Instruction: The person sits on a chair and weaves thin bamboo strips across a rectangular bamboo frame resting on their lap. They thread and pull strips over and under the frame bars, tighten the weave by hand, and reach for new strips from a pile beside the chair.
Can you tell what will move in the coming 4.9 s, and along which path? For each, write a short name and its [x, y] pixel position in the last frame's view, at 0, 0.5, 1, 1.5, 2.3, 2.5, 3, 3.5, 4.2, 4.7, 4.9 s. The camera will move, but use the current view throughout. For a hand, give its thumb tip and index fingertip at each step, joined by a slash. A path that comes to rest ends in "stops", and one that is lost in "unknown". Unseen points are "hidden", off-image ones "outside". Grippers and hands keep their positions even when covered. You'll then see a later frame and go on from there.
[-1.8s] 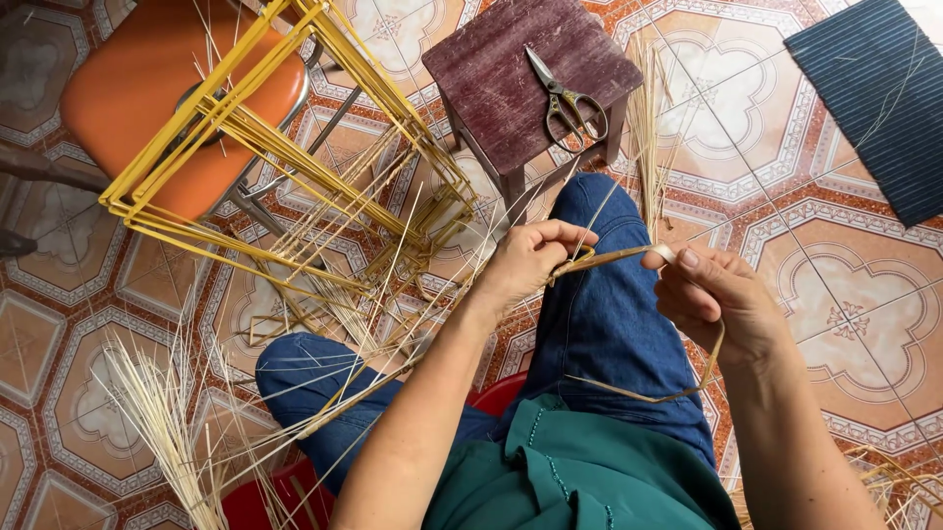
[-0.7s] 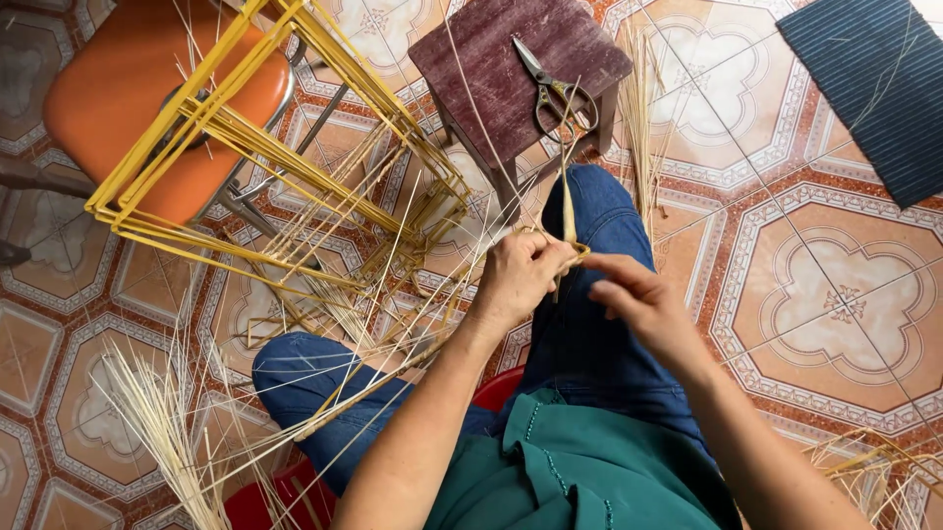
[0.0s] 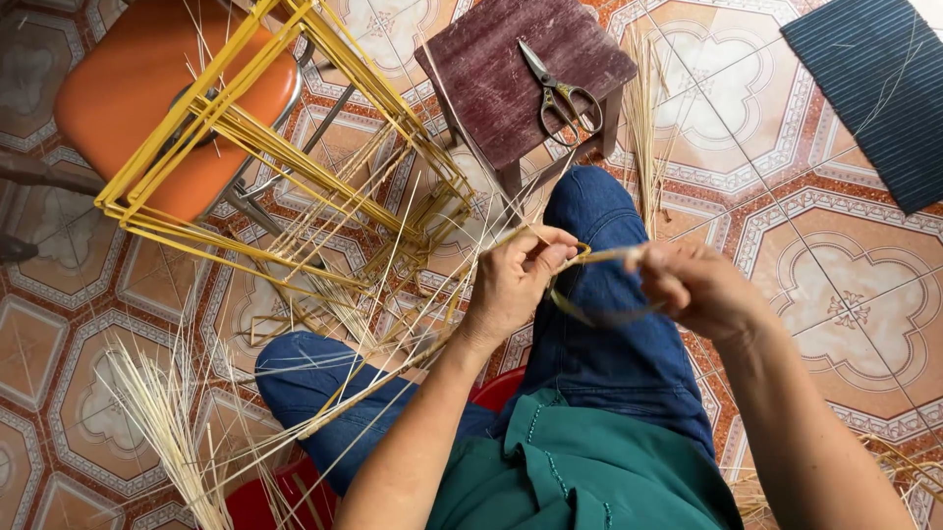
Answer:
flat tan binding strip: [611, 294] [595, 212] [606, 295] [593, 314] [539, 188] [583, 181] [590, 285] [658, 265] [582, 250] [583, 257] [633, 270]
left hand: [566, 248]/[571, 244] [576, 258]/[570, 246] [585, 260]/[577, 271] [578, 245]/[577, 258] [583, 253]/[574, 243] [579, 254]/[567, 247] [586, 260]/[566, 254] [579, 257]/[564, 245] [567, 261]/[559, 246] stops
right hand: [646, 255]/[627, 273] [625, 183]/[586, 195] [591, 288]/[590, 265] [620, 298]/[603, 302] [543, 152]/[543, 159] [617, 202]/[607, 203] [600, 303]/[585, 316] [711, 281]/[707, 270] [579, 241]/[572, 236] [600, 262]/[592, 270] [683, 283]/[667, 291]

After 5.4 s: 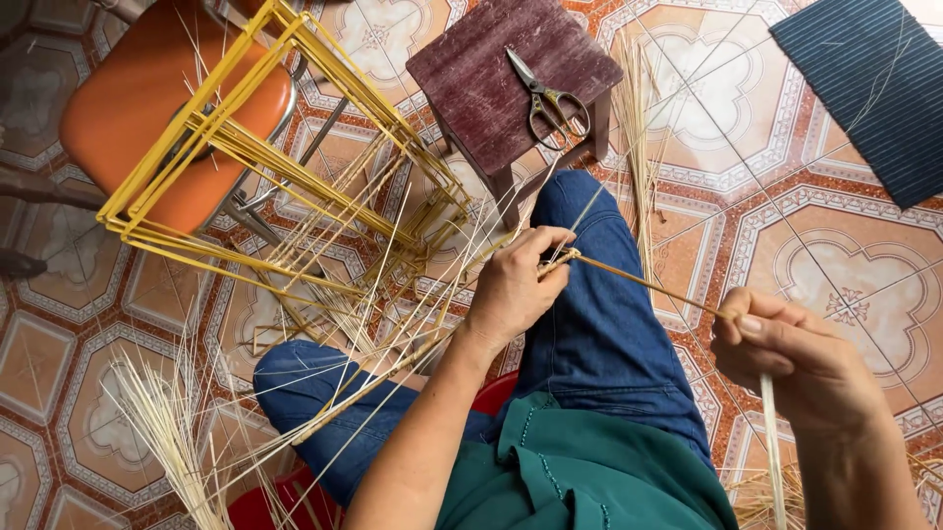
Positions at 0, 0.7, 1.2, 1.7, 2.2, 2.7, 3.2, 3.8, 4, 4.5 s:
metal scissors: [544, 97] [544, 97] [544, 97] [546, 107] [649, 82] [655, 251] [618, 132] [521, 119] stops
rectangular bamboo frame: [430, 324] [428, 321] [433, 311] [422, 280] [422, 296] [424, 297] [413, 297] [406, 328] [414, 331] [436, 344]
flat tan binding strip: [707, 309] [722, 319] [674, 160] [588, 184] [544, 188] [551, 187] [538, 180] [529, 161] [548, 135] hidden
bunch of thin pale weaving strips: [390, 361] [386, 359] [388, 364] [378, 358] [366, 369] [364, 381] [354, 379] [351, 414] [362, 412] [422, 381]
left hand: [563, 263]/[563, 241] [575, 255]/[568, 231] [590, 235]/[589, 229] [586, 228]/[580, 229] [563, 219]/[565, 220] [579, 219]/[573, 218] [557, 217]/[559, 218] [554, 218]/[563, 207] [582, 221]/[585, 212] [335, 395]/[327, 397]
right hand: [752, 320]/[734, 338] [766, 335]/[754, 354] [694, 161]/[675, 173] [560, 142]/[562, 122] [651, 142]/[661, 82] [668, 299]/[654, 239] [628, 160]/[629, 125] [580, 95]/[560, 112] [573, 176]/[562, 202] [582, 220]/[590, 219]

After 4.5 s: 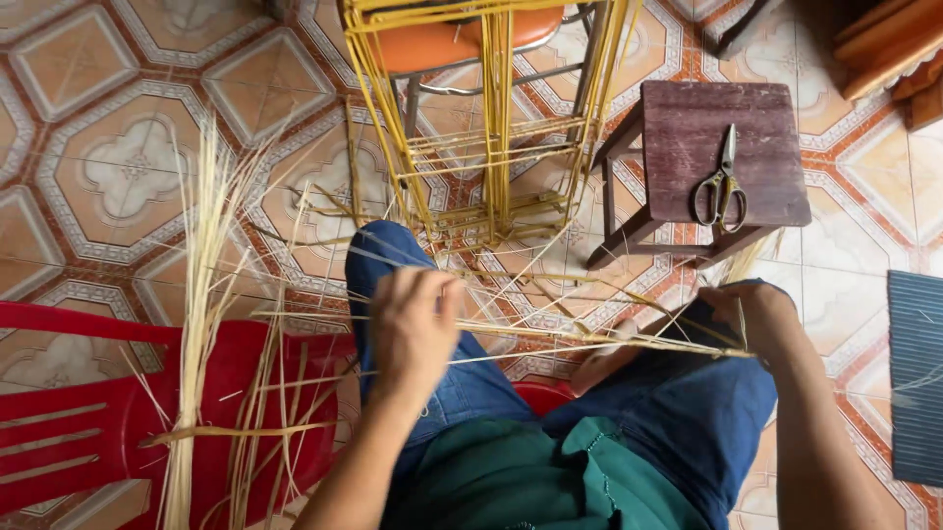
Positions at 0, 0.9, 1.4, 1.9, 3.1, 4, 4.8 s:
rectangular bamboo frame: [557, 306] [572, 349] [581, 278] [609, 232] [636, 228] [638, 233] [611, 229]
bunch of thin pale weaving strips: [508, 327] [573, 422] [559, 352] [598, 347] [589, 405] [719, 396] [736, 384]
left hand: [466, 284]/[456, 281] [444, 384]/[444, 408] unknown
right hand: [709, 298]/[709, 302] [714, 375]/[718, 373] [799, 387]/[802, 378] [769, 355]/[774, 345] unknown

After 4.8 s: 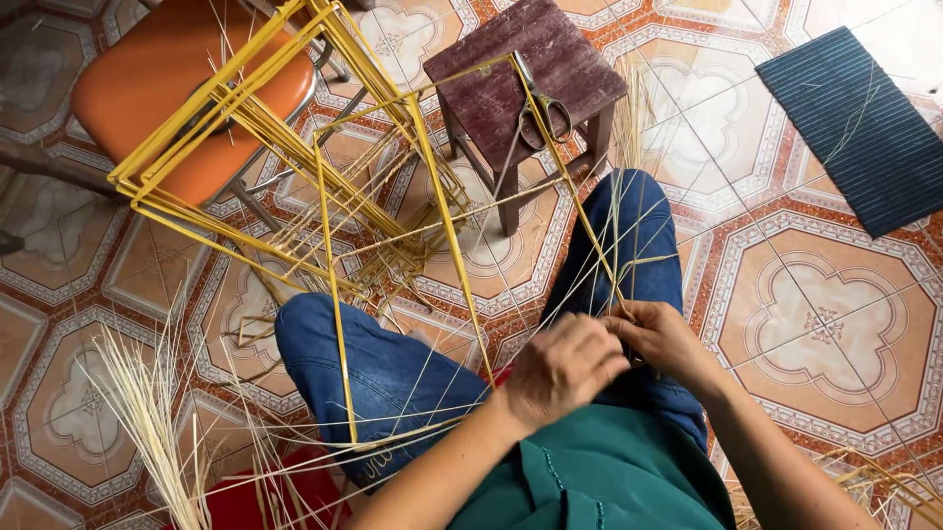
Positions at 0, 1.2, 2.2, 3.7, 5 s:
bunch of thin pale weaving strips: [604, 280] [588, 304] [590, 305] [532, 347] [537, 322]
left hand: [618, 362]/[609, 348] [539, 393]/[532, 382] [573, 365]/[569, 354] [463, 446]/[454, 435] [516, 338]/[511, 336]
right hand: [607, 322]/[604, 330] [583, 352]/[586, 351] [573, 369]/[580, 375] [541, 392]/[541, 399] [534, 372]/[531, 385]

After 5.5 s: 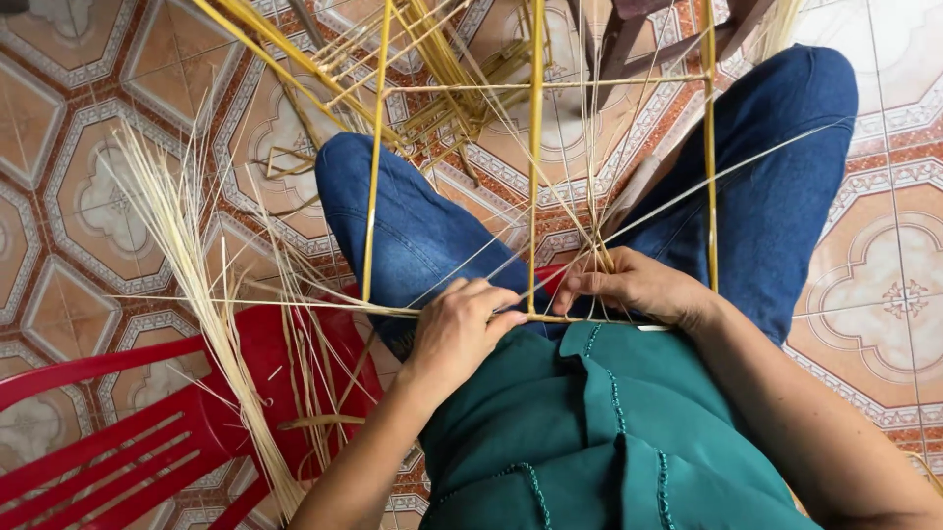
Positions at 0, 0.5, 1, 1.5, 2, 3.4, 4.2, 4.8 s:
rectangular bamboo frame: [536, 88] [531, 88] [527, 91] [531, 86] [532, 88] [536, 94] [531, 96] [537, 111]
bunch of thin pale weaving strips: [594, 236] [582, 227] [584, 231] [579, 233] [580, 231] [567, 229] [567, 225] [554, 239]
left hand: [519, 312]/[507, 290] [426, 284]/[434, 285] [455, 316]/[463, 319] [505, 285]/[502, 288] [427, 319]/[437, 316] [381, 299]/[374, 298] [405, 302]/[396, 286] [474, 288]/[465, 282]
right hand: [568, 283]/[562, 306] [570, 279]/[560, 284] [563, 284]/[555, 295] [563, 288]/[540, 281] [558, 274]/[552, 288] [570, 257]/[561, 260] [568, 255]/[554, 251] [558, 267]/[547, 268]

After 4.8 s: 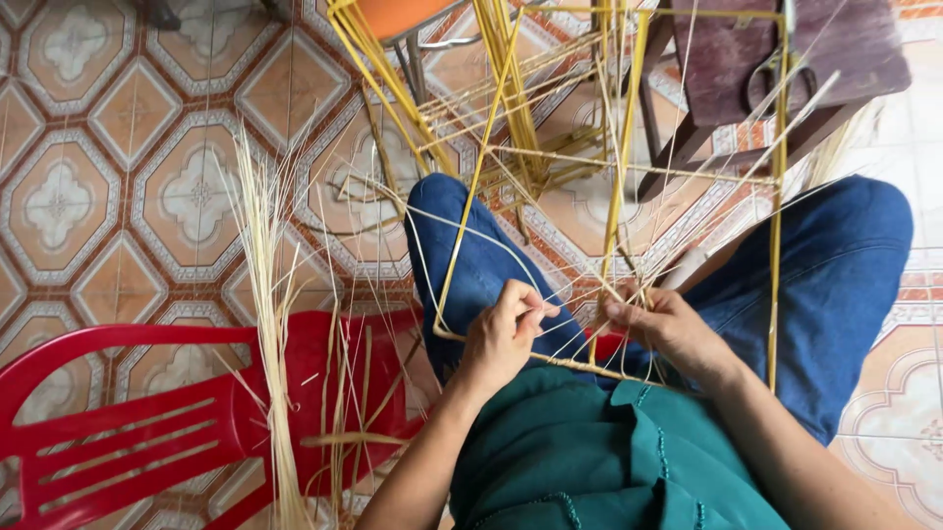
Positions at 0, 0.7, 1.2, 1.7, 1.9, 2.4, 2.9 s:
bunch of thin pale weaving strips: [619, 280] [592, 282] [585, 278] [582, 273] [590, 285] stops
left hand: [539, 308]/[532, 301] [559, 303]/[547, 255] [563, 305]/[543, 259] [403, 242]/[387, 230] [403, 197]/[375, 189] [308, 227]/[307, 222] [438, 293]/[441, 280]
right hand: [616, 307]/[603, 308] [568, 345]/[552, 304] [564, 318]/[571, 324] [563, 324]/[566, 314] [570, 324]/[564, 304] [576, 331]/[576, 323] [579, 325]/[573, 317]

